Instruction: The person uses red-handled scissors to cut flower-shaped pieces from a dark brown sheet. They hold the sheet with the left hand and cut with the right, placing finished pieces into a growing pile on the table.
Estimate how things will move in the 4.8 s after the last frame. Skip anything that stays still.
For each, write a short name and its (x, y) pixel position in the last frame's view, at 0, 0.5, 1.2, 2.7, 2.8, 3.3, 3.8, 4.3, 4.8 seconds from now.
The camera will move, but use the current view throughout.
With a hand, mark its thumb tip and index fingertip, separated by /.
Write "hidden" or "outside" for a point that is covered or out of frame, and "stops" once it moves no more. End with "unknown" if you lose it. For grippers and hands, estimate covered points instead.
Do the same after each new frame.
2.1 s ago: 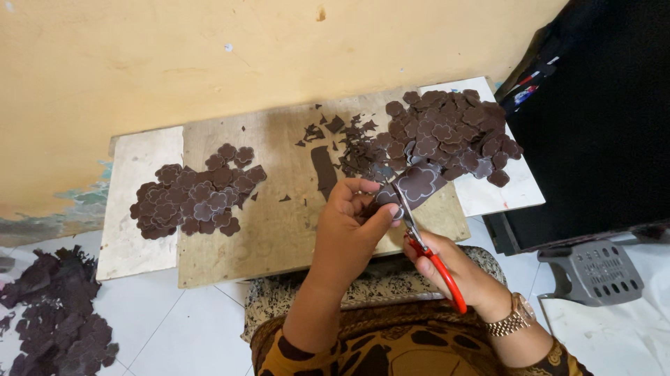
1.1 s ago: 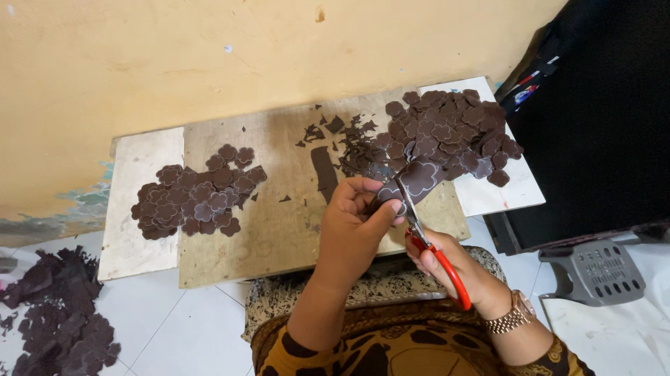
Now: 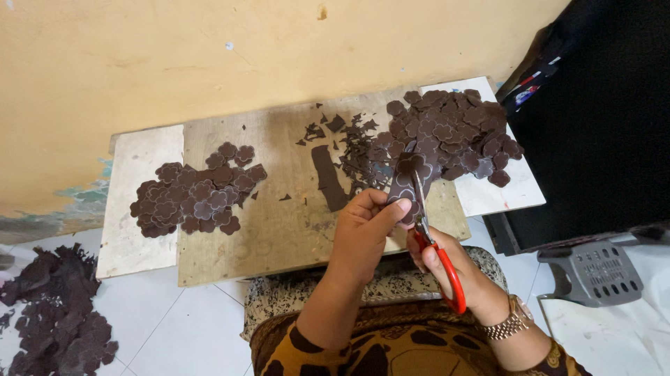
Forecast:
left hand: (403, 204)/(397, 207) (402, 203)/(398, 207) (399, 203)/(400, 201) (392, 216)/(398, 202) (404, 219)/(404, 197) (402, 201)/(404, 204) (402, 203)/(404, 207) (397, 205)/(399, 207) (393, 206)/(391, 209)
right hand: (429, 247)/(415, 258) (426, 244)/(419, 256) (423, 245)/(423, 259) (421, 246)/(419, 257) (438, 253)/(410, 241) (421, 246)/(415, 256) (427, 247)/(421, 261) (422, 249)/(412, 257) (421, 252)/(427, 267)

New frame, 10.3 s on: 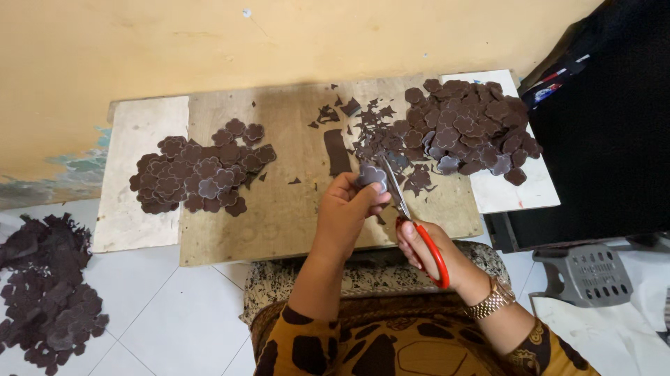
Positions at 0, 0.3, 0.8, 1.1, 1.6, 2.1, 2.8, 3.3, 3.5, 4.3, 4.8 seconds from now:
red-handled scissors: (407, 217) (420, 207) (484, 172) (478, 186) (437, 233) (433, 232) (432, 235) (431, 232) (424, 237) (423, 239) (430, 228)
dark brown flower cutout: (372, 179) (377, 181) (417, 192) (413, 198) (409, 196) (405, 198) (399, 197) (385, 193) (387, 195) (387, 202) (382, 194)
left hand: (375, 187)/(371, 184) (380, 194)/(383, 180) (390, 223)/(400, 177) (412, 208)/(414, 202) (408, 195)/(407, 200) (409, 196)/(409, 200) (402, 197)/(401, 200) (391, 192)/(390, 196) (393, 198)/(395, 197) (394, 202)/(394, 206) (385, 197)/(388, 199)
right hand: (408, 224)/(410, 249) (412, 219)/(408, 238) (432, 192)/(450, 190) (427, 207)/(442, 207) (415, 266)/(426, 257) (420, 257)/(422, 252) (428, 248)/(429, 263) (431, 244)/(428, 262) (425, 253)/(427, 266) (424, 255)/(429, 268) (431, 242)/(420, 258)

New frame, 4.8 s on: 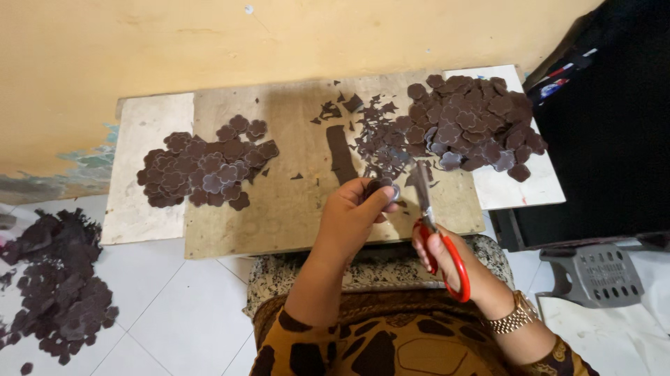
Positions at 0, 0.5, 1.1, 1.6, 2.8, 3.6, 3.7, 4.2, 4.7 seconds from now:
red-handled scissors: (431, 225) (409, 227) (435, 217) (430, 218) (390, 196) (394, 198) (394, 198) (391, 194) (390, 189)
dark brown sheet with flower outlines: hidden (373, 189) (368, 186) (365, 189) (348, 187) (344, 197) (345, 195) (343, 193) (342, 188)
dark brown flower cutout: (383, 190) (231, 160) hidden hidden hidden hidden hidden hidden hidden
left hand: (386, 193)/(389, 195) (240, 146)/(209, 144) (372, 189)/(356, 171) (362, 188)/(353, 174) (348, 187)/(340, 175) (343, 200)/(336, 189) (343, 200)/(336, 190) (343, 195)/(336, 185) (341, 190)/(336, 179)
right hand: (433, 238)/(422, 254) (409, 239)/(407, 257) (424, 218)/(417, 240) (415, 223)/(415, 242) (390, 205)/(402, 186) (388, 210)/(406, 192) (389, 211)/(406, 193) (389, 206)/(403, 187) (385, 201)/(401, 183)

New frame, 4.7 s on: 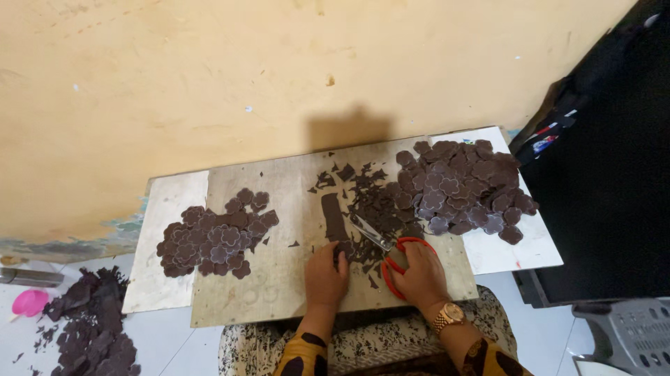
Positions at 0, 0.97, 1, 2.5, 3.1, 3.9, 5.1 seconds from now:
red-handled scissors: (389, 249) (391, 247) (392, 247) (416, 255) (423, 252) (417, 255) (420, 258)
dark brown sheet with flower outlines: (342, 249) (344, 247) (346, 247) (380, 197) (395, 208) (381, 208) (383, 217)
left hand: (342, 250)/(337, 240) (343, 250)/(335, 239) (343, 250)/(335, 240) (384, 206)/(388, 203) (399, 214)/(402, 214) (381, 217)/(378, 211) (392, 225)/(395, 232)
right hand: (385, 260)/(400, 241) (387, 260)/(400, 241) (387, 260)/(401, 241) (399, 265)/(396, 263) (413, 257)/(399, 256) (403, 263)/(396, 264) (411, 268)/(410, 279)

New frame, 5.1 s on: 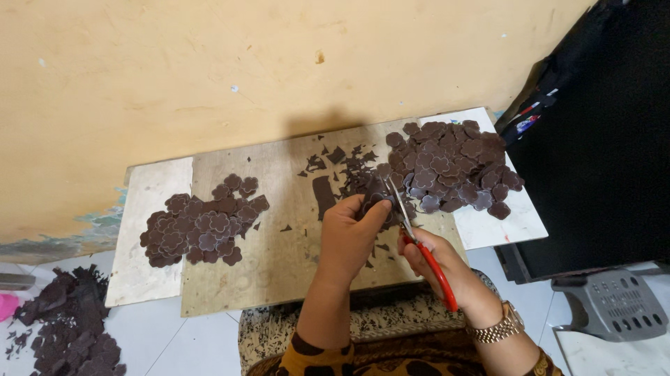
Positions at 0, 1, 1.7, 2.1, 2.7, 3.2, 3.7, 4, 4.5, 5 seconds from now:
dark brown sheet with flower outlines: (376, 195) (366, 200) (366, 205) (371, 211) (375, 211) (382, 209) (385, 208) (382, 207) (367, 205) (363, 203)
left hand: (385, 203)/(388, 211) (375, 207)/(376, 207) (376, 207)/(379, 208) (380, 213)/(382, 221) (384, 213)/(386, 212) (390, 207)/(393, 216) (393, 206)/(394, 216) (390, 206)/(392, 214) (373, 211)/(378, 221) (362, 209)/(374, 212)
right hand: (405, 245)/(403, 257) (400, 248)/(415, 266) (405, 248)/(410, 261) (403, 251)/(402, 261) (406, 246)/(404, 260) (409, 245)/(404, 257) (410, 242)/(414, 262) (411, 245)/(416, 265) (403, 253)/(420, 271) (403, 249)/(413, 269)

